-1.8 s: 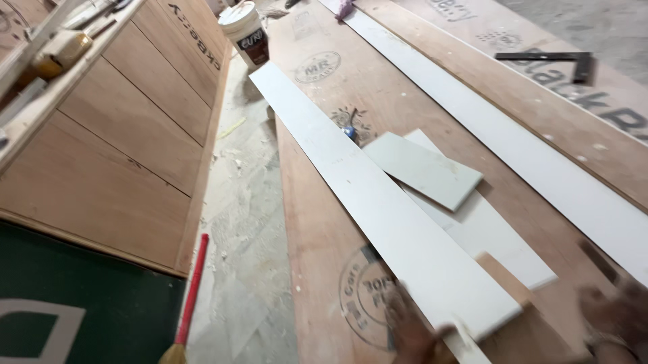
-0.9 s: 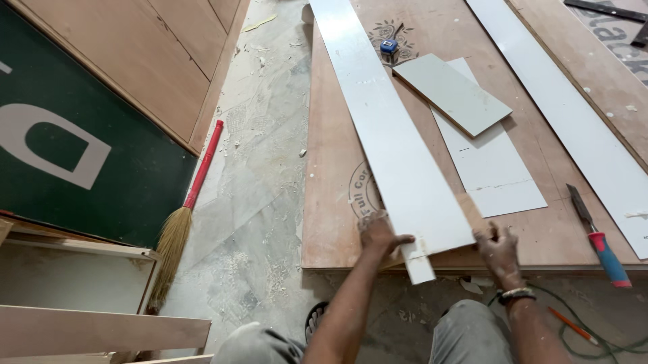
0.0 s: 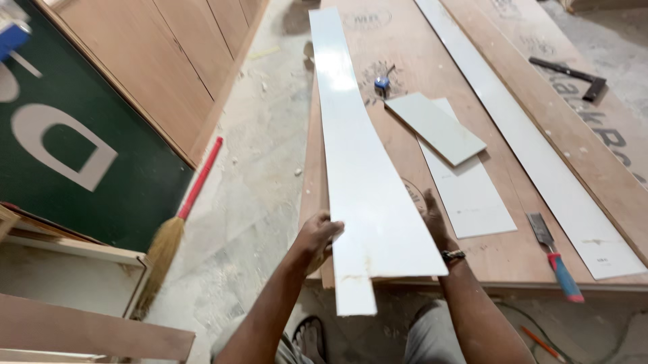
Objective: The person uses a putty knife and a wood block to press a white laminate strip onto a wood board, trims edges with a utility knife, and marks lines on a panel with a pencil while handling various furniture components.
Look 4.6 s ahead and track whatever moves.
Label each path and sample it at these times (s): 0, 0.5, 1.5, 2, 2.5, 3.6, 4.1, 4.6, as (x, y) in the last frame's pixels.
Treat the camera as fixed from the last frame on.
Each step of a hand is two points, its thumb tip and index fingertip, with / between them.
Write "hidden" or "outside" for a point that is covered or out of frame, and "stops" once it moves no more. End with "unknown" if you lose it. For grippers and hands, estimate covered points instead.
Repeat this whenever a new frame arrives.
long white laminate strip with a notched end: (354, 142) (302, 153) (256, 178) (266, 132) (404, 59) (453, 48) (378, 60) (414, 49)
left hand: (341, 222)/(339, 219) (303, 199)/(305, 194) (263, 258)/(273, 233) (242, 277)/(258, 242) (263, 217)/(289, 198) (239, 185)/(253, 169) (197, 198)/(200, 196) (201, 198)/(209, 195)
right hand: (424, 187)/(389, 193) (303, 204)/(291, 206) (366, 139)/(344, 159) (372, 61)/(364, 66) outside (507, 88)/(492, 96) (607, 67)/(570, 55) (609, 14)/(615, 14)

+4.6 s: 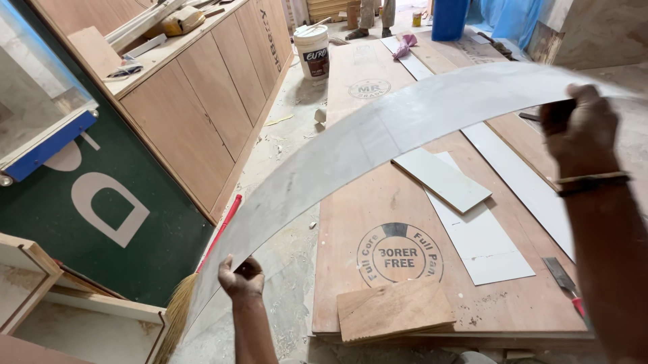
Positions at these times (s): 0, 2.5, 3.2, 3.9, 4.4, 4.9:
long white laminate strip with a notched end: (415, 111) (640, 238) stops
stacked plywood block: (395, 309) (404, 332) (395, 260) (393, 277) stops
left hand: (228, 249)/(234, 247) outside/(379, 348) (418, 298)/(373, 281) outside unknown
right hand: (574, 78)/(579, 78) (521, 293)/(513, 295) (503, 288)/(508, 294) outside unknown

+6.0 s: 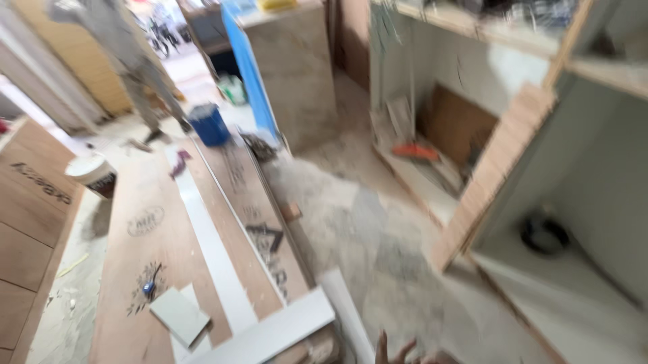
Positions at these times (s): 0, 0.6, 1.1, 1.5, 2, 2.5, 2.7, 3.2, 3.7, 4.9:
left hand: (382, 314)/(418, 325) (388, 256)/(412, 269) (378, 182)/(397, 193) (341, 178)/(358, 182) (320, 144)/(331, 146) (330, 109)/(337, 112) (325, 110)/(332, 112) (368, 114)/(374, 118) (432, 56)/(438, 54) (465, 28)/(481, 7)
right hand: (415, 352)/(417, 355) (418, 260)/(414, 268) (507, 110)/(504, 111) unknown

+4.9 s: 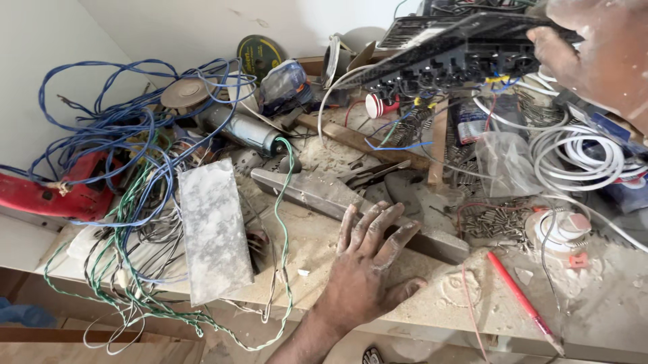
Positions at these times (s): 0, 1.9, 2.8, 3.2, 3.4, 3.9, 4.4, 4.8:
gray electrical switchboard panels: (456, 53) outside hidden hidden hidden hidden hidden hidden
right hand: (529, 38)/(549, 28) outside outside outside outside outside unknown

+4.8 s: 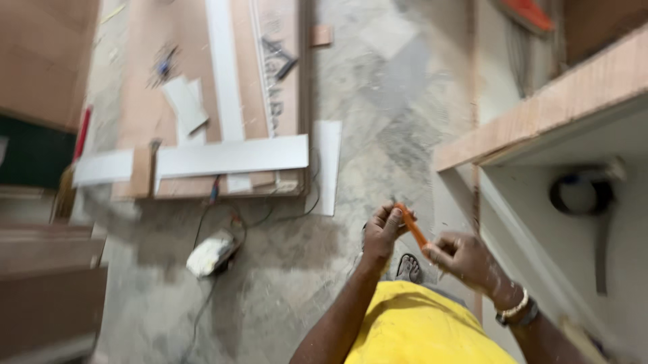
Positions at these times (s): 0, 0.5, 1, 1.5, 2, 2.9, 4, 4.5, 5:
orange utility knife: (413, 229) (356, 268) (258, 277) (188, 283) (145, 185) (129, 199) (172, 194) (183, 195) (197, 196)
left hand: (397, 212)/(405, 208) (349, 253)/(350, 246) (252, 275)/(256, 266) (182, 295)/(188, 291) (97, 303)/(106, 301) (88, 203)/(92, 207) (140, 190)/(137, 191) (138, 182)/(137, 183) (145, 184)/(145, 183)
right hand: (427, 249)/(438, 258) (367, 277)/(366, 277) (277, 279)/(284, 280) (203, 288)/(214, 289) (157, 194)/(159, 202) (145, 206)/(148, 209) (174, 199)/(178, 200) (189, 199)/(198, 198) (205, 206)/(214, 207)

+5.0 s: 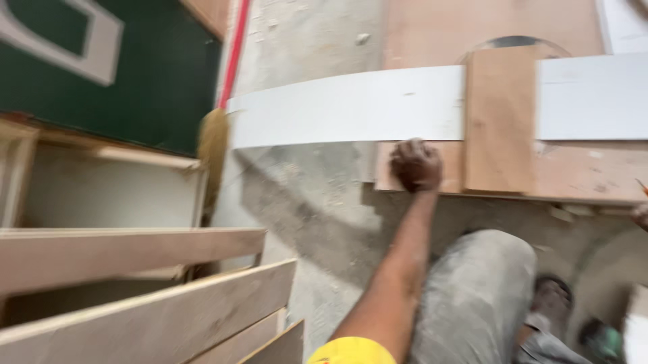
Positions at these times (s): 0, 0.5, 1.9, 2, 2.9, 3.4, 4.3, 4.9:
stacked plywood block: (500, 119) (500, 119) (505, 123) (504, 126) (505, 121) (502, 120) (472, 104) (466, 103)
orange utility knife: (643, 189) (551, 211) (542, 141) (539, 143) (549, 146) (523, 137) (499, 175) (487, 153)
left hand: (424, 143)/(418, 141) (419, 142)/(409, 142) (487, 149)/(426, 133) (486, 149)/(426, 134) (472, 114)/(453, 132) (480, 115)/(455, 133) (434, 109)/(434, 118) (425, 103)/(416, 128)
right hand: (604, 212)/(608, 214) (563, 231)/(550, 220) (517, 141)/(505, 156) (518, 142)/(513, 157) (528, 140)/(510, 141) (511, 130)/(497, 153) (503, 178)/(505, 173) (466, 167)/(472, 138)

